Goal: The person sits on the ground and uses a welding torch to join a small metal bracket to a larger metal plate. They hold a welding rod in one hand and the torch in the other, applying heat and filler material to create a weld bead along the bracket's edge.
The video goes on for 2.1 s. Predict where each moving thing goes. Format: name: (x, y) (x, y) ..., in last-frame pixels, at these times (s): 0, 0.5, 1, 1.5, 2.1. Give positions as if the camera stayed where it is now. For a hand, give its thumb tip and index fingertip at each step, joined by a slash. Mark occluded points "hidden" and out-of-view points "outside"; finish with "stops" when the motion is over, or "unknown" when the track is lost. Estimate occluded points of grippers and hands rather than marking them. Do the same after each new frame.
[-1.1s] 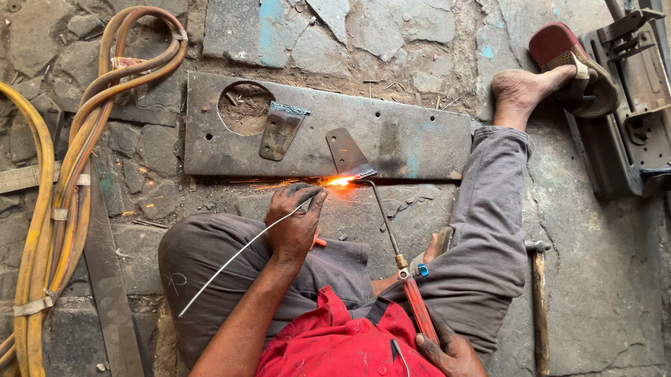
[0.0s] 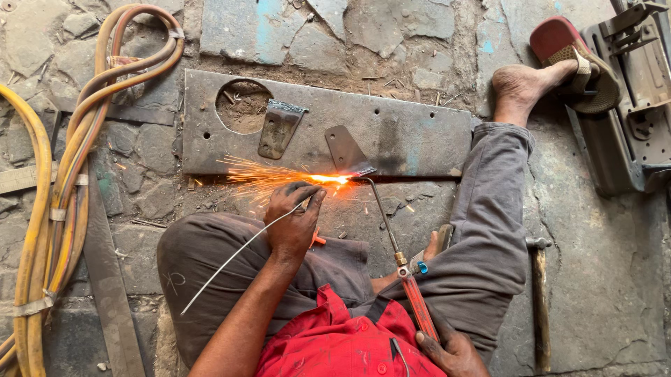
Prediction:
thin metal welding rod: (242, 249) (243, 248) (236, 242) (71, 218) (198, 181)
red-handled gas welding torch: (405, 274) (412, 274) (415, 269) (419, 271) (450, 269)
left hand: (323, 193)/(317, 189) (317, 189)/(311, 181) (311, 187)/(308, 182) (92, 196)/(110, 202) (214, 168)/(224, 174)
right hand: (421, 336)/(421, 308) (426, 337)/(426, 306) (430, 334)/(426, 308) (442, 337)/(428, 314) (465, 335)/(451, 316)

